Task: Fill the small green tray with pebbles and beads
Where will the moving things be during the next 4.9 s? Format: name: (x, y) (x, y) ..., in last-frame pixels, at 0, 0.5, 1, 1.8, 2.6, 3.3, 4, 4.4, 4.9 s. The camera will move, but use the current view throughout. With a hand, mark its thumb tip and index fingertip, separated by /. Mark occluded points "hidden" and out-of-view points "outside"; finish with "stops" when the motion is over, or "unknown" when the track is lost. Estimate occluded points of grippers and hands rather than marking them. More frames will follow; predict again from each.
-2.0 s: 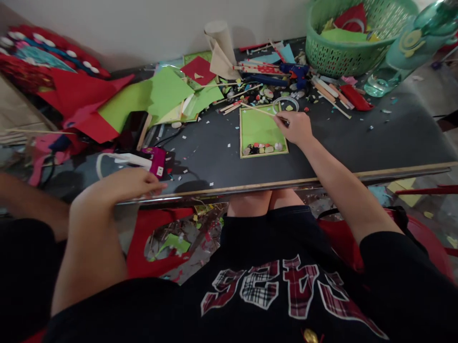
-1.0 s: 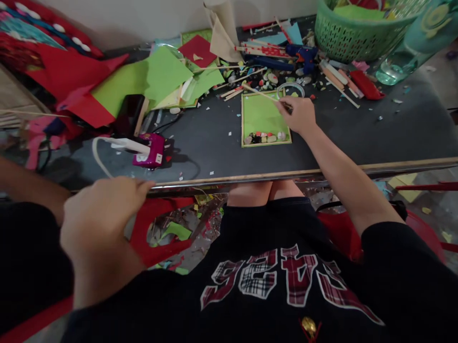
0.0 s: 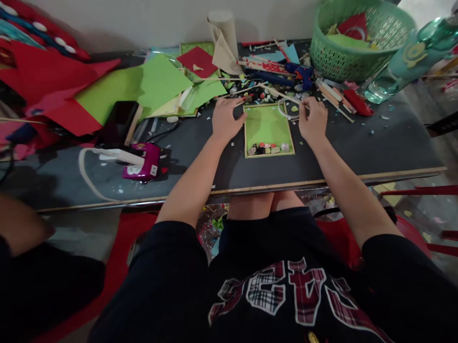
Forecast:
thin wooden stick: (282, 95) (292, 105) (324, 99) (316, 88) (309, 98) (305, 96) (337, 111) stops
thin white tape roll: (289, 109) (306, 107) (324, 97) (222, 118) stops
left hand: (250, 110)/(244, 100) (249, 137)/(247, 121) (214, 188)/(225, 154) (213, 105)/(217, 107) (254, 114)/(258, 107) (254, 117)/(257, 114) (254, 111)/(260, 108) (253, 113)/(260, 111) (228, 111)/(227, 114)
right hand: (299, 106)/(295, 107) (305, 113)/(304, 114) (324, 103)/(323, 106) (315, 101)/(314, 101) (309, 112)/(308, 112) (300, 112)/(296, 114) (299, 111)/(299, 97) (299, 110)/(297, 109) (300, 111)/(296, 111)

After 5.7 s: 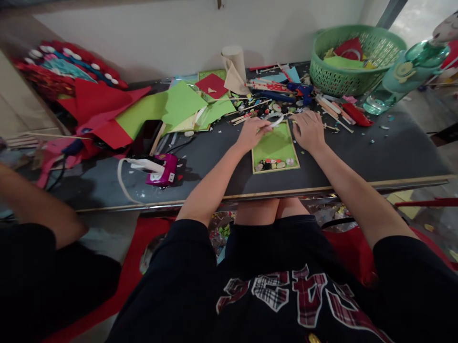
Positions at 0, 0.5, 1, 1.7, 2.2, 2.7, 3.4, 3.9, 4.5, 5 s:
thin white tape roll: (275, 123) (278, 127) (278, 126) (284, 126) (280, 119) (278, 130) (278, 127) (274, 124) (274, 128) (280, 116)
left hand: (272, 123)/(271, 129) (272, 132)/(274, 128) (269, 130)/(272, 122) (269, 133)/(274, 123) (268, 130)/(270, 125) (273, 139)/(272, 128) (270, 127)/(270, 127) (266, 128)/(266, 125) (268, 127)/(272, 116) (269, 130)/(278, 119)
right hand: (294, 124)/(287, 118) (289, 124)/(282, 123) (285, 129)/(279, 126) (296, 122)/(287, 119) (287, 129)/(285, 106) (283, 132)/(274, 129) (283, 132)/(276, 124) (276, 128)/(269, 124) (276, 126)/(271, 137) (278, 123)/(274, 131)

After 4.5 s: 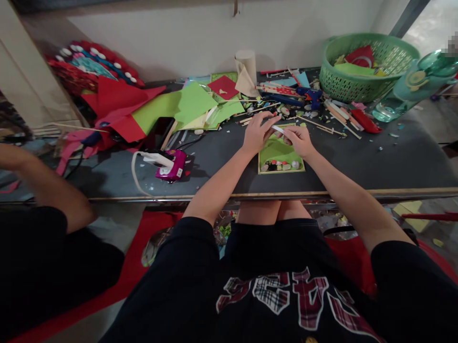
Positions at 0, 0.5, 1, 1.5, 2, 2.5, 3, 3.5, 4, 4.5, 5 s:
thin white tape roll: (281, 131) (288, 119) (291, 117) (291, 118) (292, 118) (295, 127) (287, 119) (285, 125) (290, 124) (291, 129) (312, 118)
left hand: (276, 129)/(280, 118) (276, 133)/(286, 122) (279, 133)/(284, 122) (280, 131)/(283, 117) (276, 134)/(274, 129) (281, 138)/(277, 124) (275, 127)/(273, 122) (276, 130)/(277, 125) (282, 138)/(280, 132) (283, 139)/(283, 135) (275, 128)/(273, 125)
right hand: (283, 129)/(278, 140) (286, 126)/(281, 133) (285, 125)/(281, 130) (284, 125)/(279, 129) (283, 127)/(278, 127) (281, 130)/(272, 126) (286, 129)/(279, 131) (278, 131)/(275, 137) (283, 135)/(282, 139) (282, 138)/(291, 143) (304, 122)/(303, 128)

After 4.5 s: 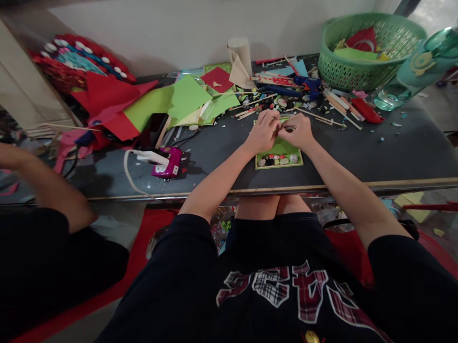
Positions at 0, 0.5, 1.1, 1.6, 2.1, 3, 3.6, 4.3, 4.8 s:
thin white tape roll: (288, 121) (310, 109) (311, 115) stops
small white pebble: hidden hidden hidden hidden (282, 109) (276, 116) (276, 118) (276, 118) (289, 109)
left hand: (281, 132)/(280, 128) (272, 120)/(270, 117) (265, 112)/(264, 115) (267, 114)/(262, 106) (269, 117)/(266, 108) (274, 121)/(272, 111) (275, 123)/(272, 119) (277, 127)/(272, 121) (332, 190)/(327, 191)
right hand: (280, 131)/(289, 136) (302, 113)/(301, 120) (281, 106)/(285, 112) (267, 104)/(271, 110) (280, 103)/(279, 107) (276, 117)/(270, 117) (277, 118)/(269, 117) (277, 116)/(270, 117) (289, 106)/(283, 106)

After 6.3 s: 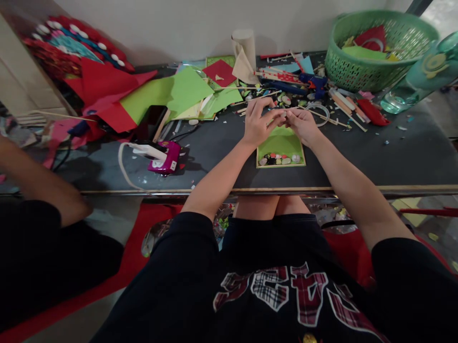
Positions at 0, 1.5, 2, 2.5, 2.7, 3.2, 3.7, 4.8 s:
small white pebble: (284, 113) (282, 112) (271, 97) (274, 97) (272, 100) (274, 107) (274, 112) (273, 111)
red utility knife: (372, 111) (365, 106) (324, 93) (303, 82) (294, 91) (293, 104) (293, 107) (291, 108)
left hand: (284, 126)/(281, 110) (284, 116)/(283, 112) (273, 96)/(275, 98) (274, 100)/(277, 98) (274, 103)/(277, 101) (274, 108)/(278, 111) (274, 112)/(276, 118) (271, 111)/(275, 117)
right hand: (285, 109)/(277, 117) (358, 115)/(374, 109) (318, 99)/(320, 104) (299, 101)/(296, 95) (294, 113)/(289, 91) (291, 119)/(285, 107) (290, 122)/(283, 112) (288, 121)/(283, 112)

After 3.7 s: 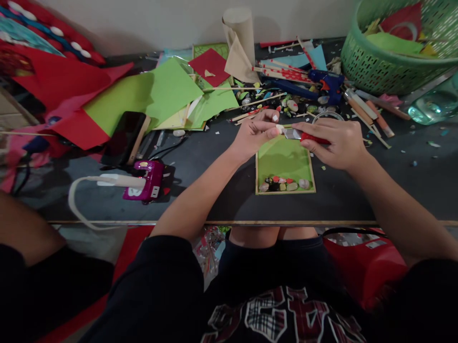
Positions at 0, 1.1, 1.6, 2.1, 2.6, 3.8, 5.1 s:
small white pebble: (280, 129) (278, 127) (279, 126) (276, 124) (278, 129) (279, 126) (287, 152)
red utility knife: (309, 137) (307, 137) (309, 137) (315, 133) (308, 139) (324, 121) (390, 135)
left hand: (280, 132)/(281, 134) (277, 130)/(280, 132) (277, 131)/(277, 134) (272, 128)/(276, 132) (275, 130)/(272, 138) (278, 132)/(281, 126) (290, 159)/(291, 149)
right hand: (300, 143)/(290, 126) (297, 142)/(290, 126) (299, 142)/(291, 124) (305, 140)/(294, 123) (298, 143)/(289, 128) (317, 123)/(307, 109) (288, 131)/(293, 131)

